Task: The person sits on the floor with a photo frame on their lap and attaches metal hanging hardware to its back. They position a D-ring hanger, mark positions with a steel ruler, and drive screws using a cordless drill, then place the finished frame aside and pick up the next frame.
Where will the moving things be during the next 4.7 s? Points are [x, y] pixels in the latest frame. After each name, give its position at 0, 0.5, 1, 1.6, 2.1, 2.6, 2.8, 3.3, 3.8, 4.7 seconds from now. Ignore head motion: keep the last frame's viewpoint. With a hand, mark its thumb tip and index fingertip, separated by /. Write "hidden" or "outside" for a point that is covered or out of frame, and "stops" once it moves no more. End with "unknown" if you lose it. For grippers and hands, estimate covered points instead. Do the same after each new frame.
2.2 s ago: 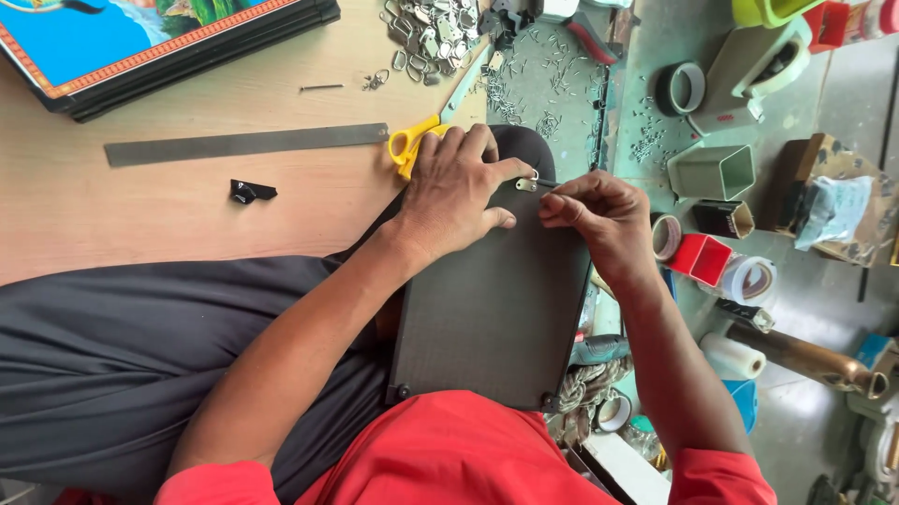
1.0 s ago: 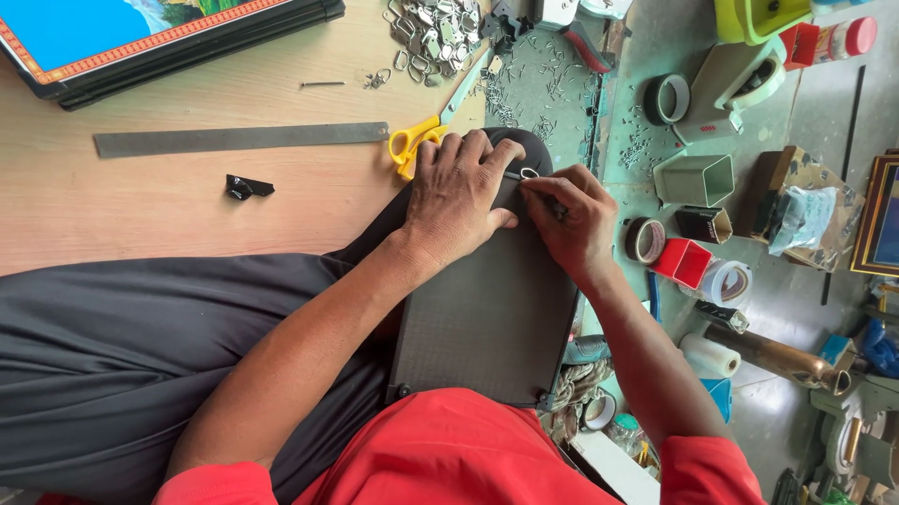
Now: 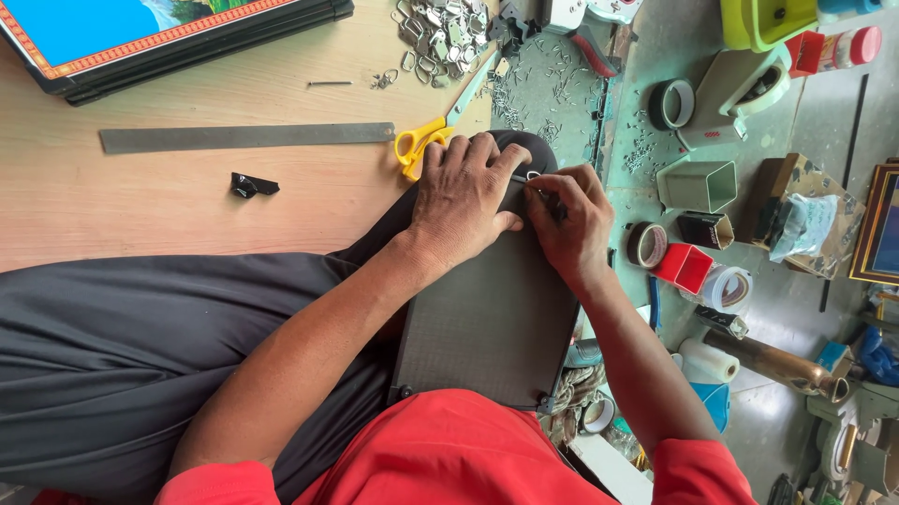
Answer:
black-backed photo frame with hanger: [492, 292] [490, 293] [500, 298] [509, 297] [511, 300] [505, 295] [500, 293] [503, 297] [502, 296] [498, 291]
wooden-handled hammer: hidden hidden [599, 289] [725, 212] [587, 239] [610, 258] [627, 253] stops
cordless drill: [586, 353] [586, 353] [586, 353] [586, 353] [586, 353] [586, 353] [586, 353] [587, 354] [685, 261] [644, 225]
left hand: [516, 224]/[522, 157] [514, 224]/[530, 167] [517, 232]/[534, 178] [514, 235]/[532, 184] [513, 233]/[530, 185] [518, 231]/[538, 183] [521, 228]/[539, 182] [524, 223]/[542, 184] [527, 221]/[548, 183] [523, 219]/[540, 181]
right hand: [528, 191]/[532, 181] [527, 200]/[529, 186] [616, 251]/[626, 233] [662, 267]/[668, 245] [625, 295]/[621, 268] [614, 296]/[623, 269] [578, 372]/[563, 338] [574, 376]/[585, 319] [668, 296]/[666, 265] [644, 265]/[643, 232]

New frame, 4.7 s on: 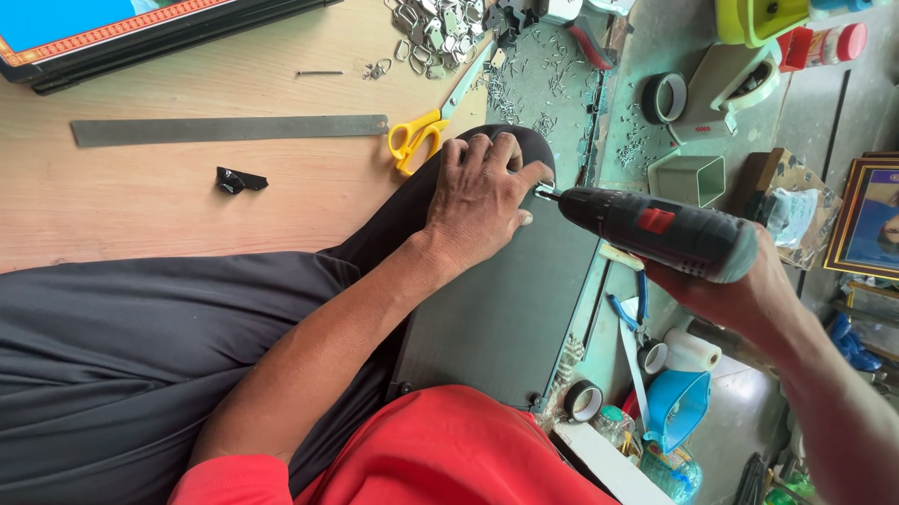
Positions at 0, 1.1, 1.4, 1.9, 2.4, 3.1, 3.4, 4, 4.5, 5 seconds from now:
black-backed photo frame with hanger: [499, 292] [485, 292] [480, 285] [507, 293] outside outside outside stops
black-backed photo frame with blue deity picture: [112, 21] [112, 21] [112, 21] [112, 21] [112, 21] [112, 21] outside outside [441, 171] [491, 250]
metal D-ring hanger: [544, 189] [529, 186] [513, 173] [550, 185] [537, 72] outside outside stops
cordless drill: [653, 230] [656, 252] [606, 319] [682, 453] stops
left hand: [525, 218]/[543, 179] [529, 218]/[541, 159] [520, 209]/[526, 169] [584, 235]/[629, 219] outside outside outside outside outside [400, 167]/[412, 131]
right hand: [647, 268]/[648, 234] [631, 281]/[634, 253] [589, 332]/[611, 316] [645, 223]/[624, 179] outside outside outside outside [578, 103]/[580, 69] [602, 308]/[603, 272]

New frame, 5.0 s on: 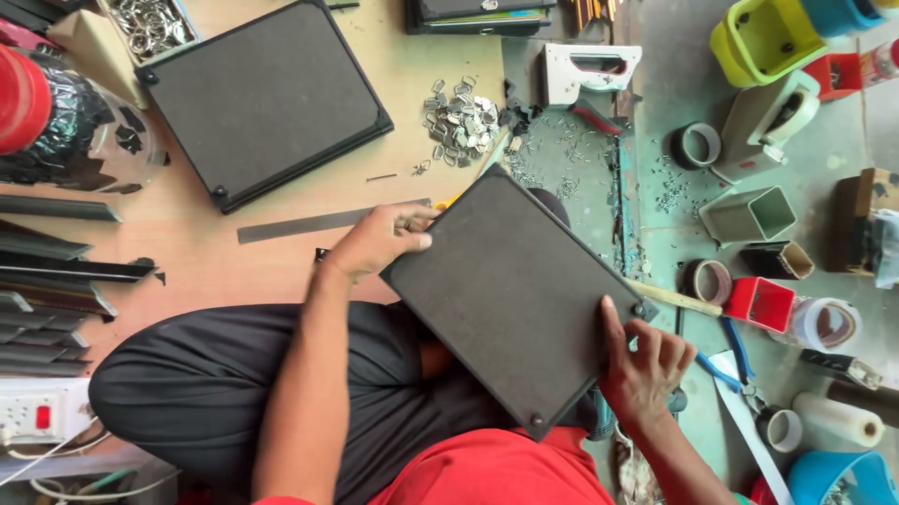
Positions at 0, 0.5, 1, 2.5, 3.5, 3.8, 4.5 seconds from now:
black-backed photo frame with blue deity picture: [517, 299] [531, 337] [531, 327] stops
steel ruler: [330, 222] [330, 222] [335, 220] [538, 251] [557, 238] [566, 239] [552, 242]
left hand: [430, 243]/[439, 218] [512, 240]/[519, 227] [379, 220]/[367, 197] [454, 242]/[439, 241] [464, 238]/[439, 243] [468, 241]/[444, 246] [479, 238]/[456, 242]
right hand: [626, 337]/[610, 301] [556, 308]/[540, 291] [384, 180]/[377, 155] [628, 211]/[633, 207] [837, 175]/[829, 147] unknown

